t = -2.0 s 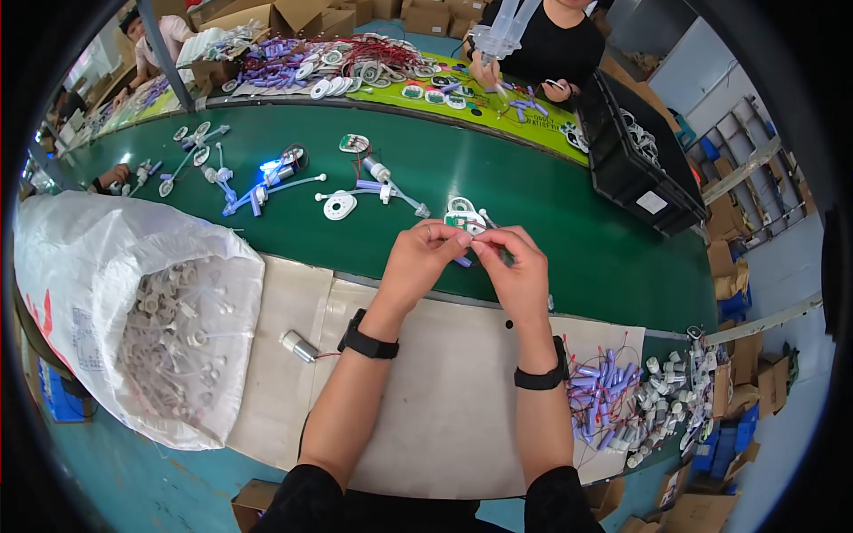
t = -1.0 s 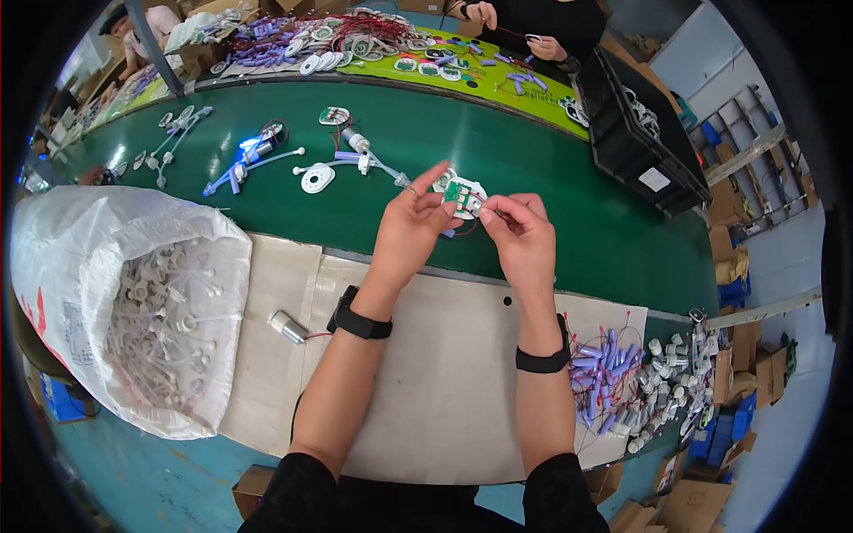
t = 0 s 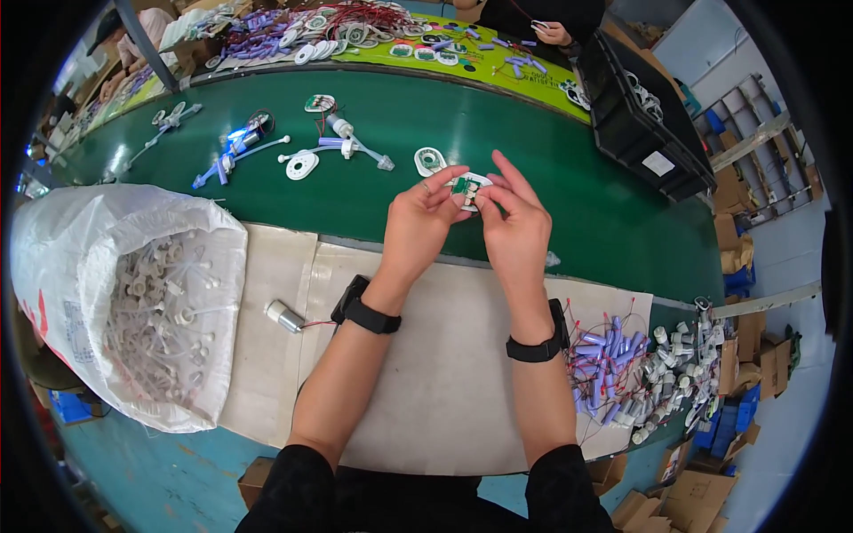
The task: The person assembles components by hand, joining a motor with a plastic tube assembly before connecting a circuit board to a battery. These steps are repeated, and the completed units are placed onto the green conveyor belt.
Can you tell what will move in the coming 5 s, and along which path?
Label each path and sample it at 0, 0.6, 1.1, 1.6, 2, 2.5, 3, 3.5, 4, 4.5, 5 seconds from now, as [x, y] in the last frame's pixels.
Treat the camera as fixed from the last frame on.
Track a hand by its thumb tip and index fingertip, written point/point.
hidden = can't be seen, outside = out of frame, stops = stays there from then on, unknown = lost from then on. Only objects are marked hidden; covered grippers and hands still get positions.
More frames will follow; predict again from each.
wired pump assembly with circuit board, tubes and battery: [467, 195] [474, 208] [511, 154] stops
left hand: [463, 196]/[465, 168] [444, 178]/[441, 150] [323, 153]/[315, 124] [379, 184]/[369, 141] [426, 148]/[397, 112] [416, 144]/[387, 114] [407, 145]/[385, 109] [382, 112]/[372, 90] [378, 127]/[369, 106] [378, 126]/[368, 105] [370, 126]/[362, 111]
right hand: [484, 197]/[482, 190] [536, 186]/[550, 157] [746, 273]/[745, 248] [758, 324]/[760, 292] [751, 322]/[753, 286] [752, 325]/[754, 287] [748, 319]/[751, 280] [748, 316]/[749, 280] [747, 312]/[745, 277] stops

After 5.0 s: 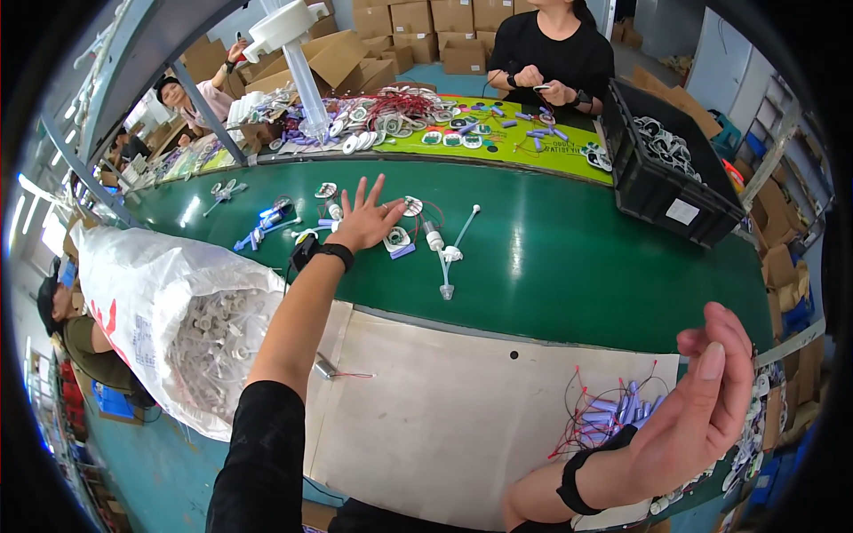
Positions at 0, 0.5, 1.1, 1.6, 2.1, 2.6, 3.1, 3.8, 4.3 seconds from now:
wired pump assembly with circuit board, tubes and battery: [429, 236] [429, 236] [420, 235] [429, 210] [459, 185] [420, 178] stops
silver pump motor with white cap: hidden hidden hidden hidden hidden hidden [640, 509] [640, 473] [650, 448]
left hand: [403, 211]/[399, 197] [377, 201]/[363, 200] [419, 205]/[390, 199] [440, 172]/[434, 152] [479, 149]/[466, 127] [358, 326]/[362, 303] [340, 440]/[330, 413] [335, 439]/[332, 418] [335, 440]/[333, 422]
right hand: [716, 358]/[715, 317] [722, 360]/[719, 317] [717, 337]/[713, 307] [712, 337]/[708, 299] [712, 328]/[707, 294] [707, 382]/[708, 341] [743, 410]/[745, 393] [642, 480]/[658, 472] [643, 462]/[662, 453]

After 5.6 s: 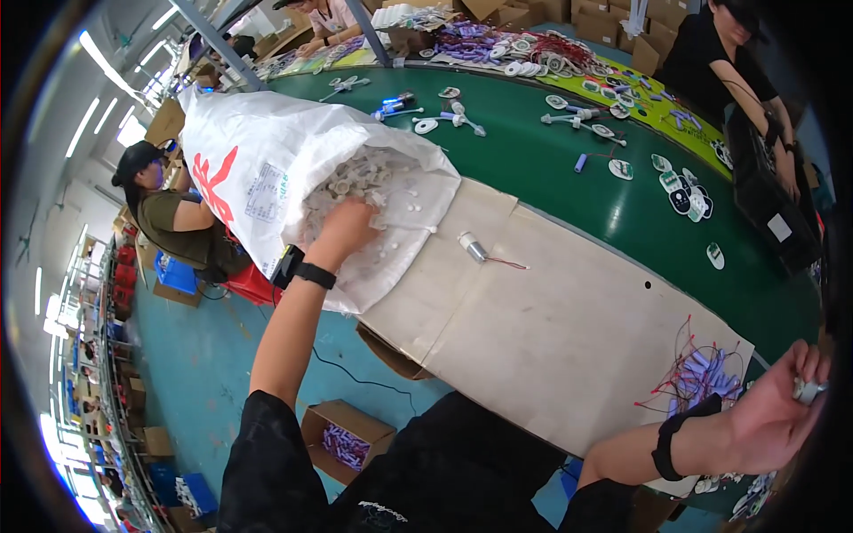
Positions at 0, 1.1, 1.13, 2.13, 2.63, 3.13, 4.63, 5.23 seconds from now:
silver pump motor with white cap: [810, 392] [687, 226] [685, 225] [685, 226] [682, 226] [747, 263] [654, 238] [648, 248]
clear tube assembly with white holder: hidden [626, 209] [625, 210] [629, 211] [631, 216] [683, 268] [636, 260] [639, 268]
white oval circuit board with purple battery: [621, 169] [621, 169] [621, 169] [621, 169] [621, 169] [621, 169] [618, 189] [618, 190]
left hand: [370, 227]/[376, 216] [648, 222]/[646, 223] [650, 221]/[649, 222] [653, 219]/[651, 222] [652, 227]/[652, 227] [605, 191]/[602, 169] [612, 187]/[618, 180] [620, 189]/[619, 192]

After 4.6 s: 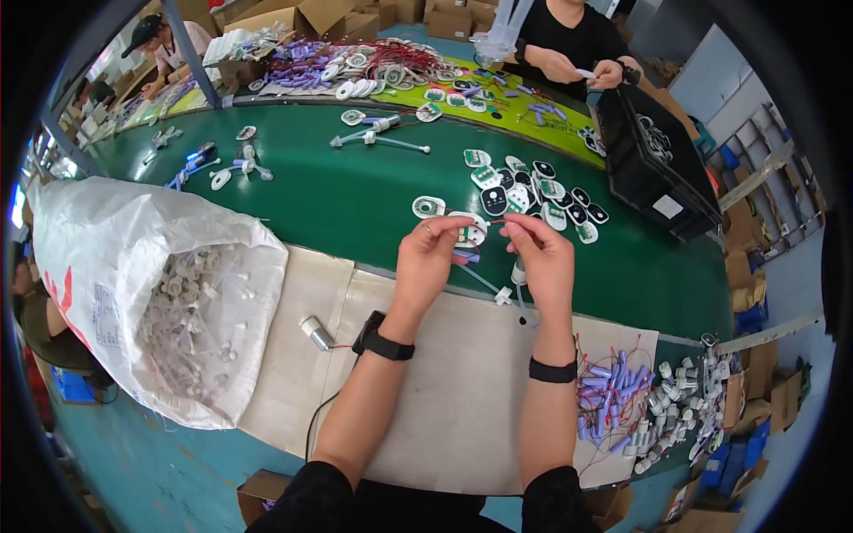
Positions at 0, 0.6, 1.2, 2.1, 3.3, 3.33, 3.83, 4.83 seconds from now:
silver pump motor with white cap: [520, 272] [514, 284] [508, 297] hidden [418, 184] [394, 188] stops
clear tube assembly with white holder: [503, 296] [507, 306] [504, 313] [506, 313] [439, 200] [413, 205] stops
white oval circuit board with purple battery: [468, 229] [467, 236] [473, 232] [476, 231] [347, 158] [351, 161] [337, 192] [337, 192]
left hand: [461, 226]/[468, 215] [470, 228]/[470, 228] [472, 228]/[475, 218] [469, 229]/[469, 209] [346, 150]/[337, 143] [345, 150]/[334, 143] [352, 394]/[351, 366] [332, 405]/[332, 385]
right hand: [511, 226]/[507, 216] [482, 240]/[483, 232] [488, 239]/[489, 232] [490, 239]/[489, 232] [565, 262]/[575, 229] [571, 264]/[581, 233] [681, 343]/[686, 312] [662, 386]/[672, 376]

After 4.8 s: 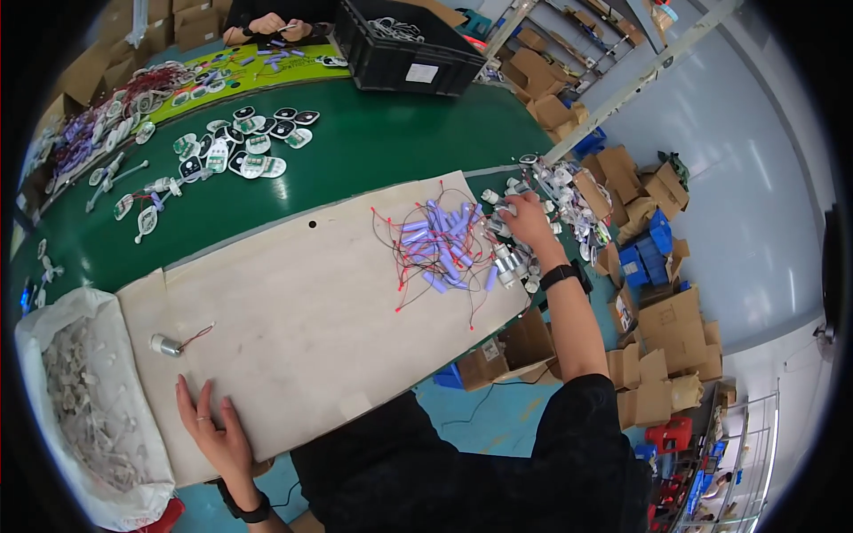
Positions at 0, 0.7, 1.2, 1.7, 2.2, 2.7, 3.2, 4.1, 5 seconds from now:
silver pump motor with white cap: [508, 211] [535, 205] [540, 185] [572, 222] [496, 349] hidden hidden hidden hidden
silver pump motor with white cap and red lead: hidden hidden hidden hidden hidden hidden hidden [518, 226] [461, 154]
right hand: [501, 213]/[505, 200] [544, 193]/[532, 205] [548, 186]/[539, 170] [559, 233]/[567, 212] [498, 354]/[503, 348] [565, 281]/[571, 273] [529, 274]/[541, 259] [528, 231]/[517, 213] [485, 145]/[450, 118]

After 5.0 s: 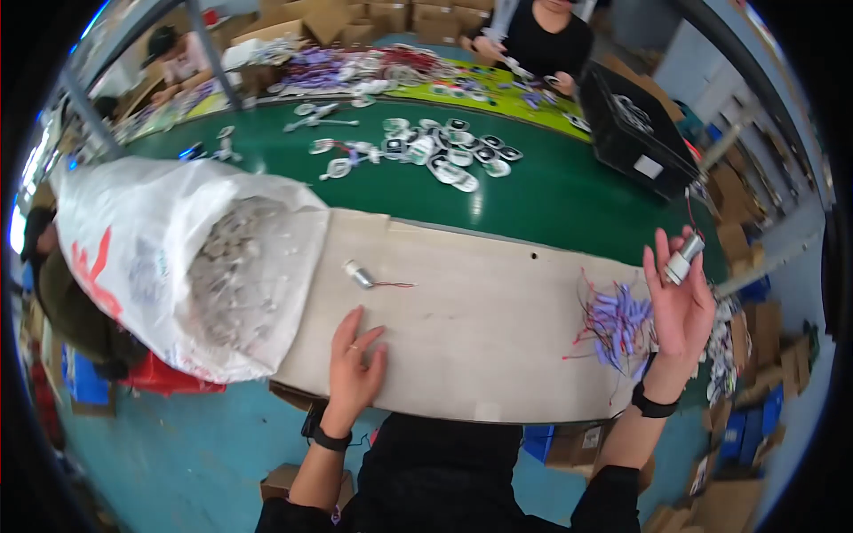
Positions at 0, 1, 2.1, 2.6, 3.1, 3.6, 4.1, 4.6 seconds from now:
silver pump motor with white cap and red lead: [684, 259] [702, 224] [541, 181] [540, 181] [540, 180] [544, 181] [538, 179] [553, 182]
clear tube assembly with white holder: hidden hidden [490, 188] [491, 185] [492, 186] [499, 189] [494, 192] [517, 208]
left hand: [379, 347]/[380, 327] [261, 245]/[252, 231] [501, 176]/[508, 177] [504, 173]/[510, 178] [506, 174]/[514, 178] [514, 178]/[522, 180] [504, 177]/[513, 176] [514, 191]/[522, 192]
right hand: [701, 259]/[685, 228] [720, 235]/[712, 199] [545, 183]/[544, 168] [541, 183]/[541, 170] [537, 182]/[544, 170] [536, 184]/[548, 172] [533, 183]/[539, 162] [600, 155]/[592, 145]

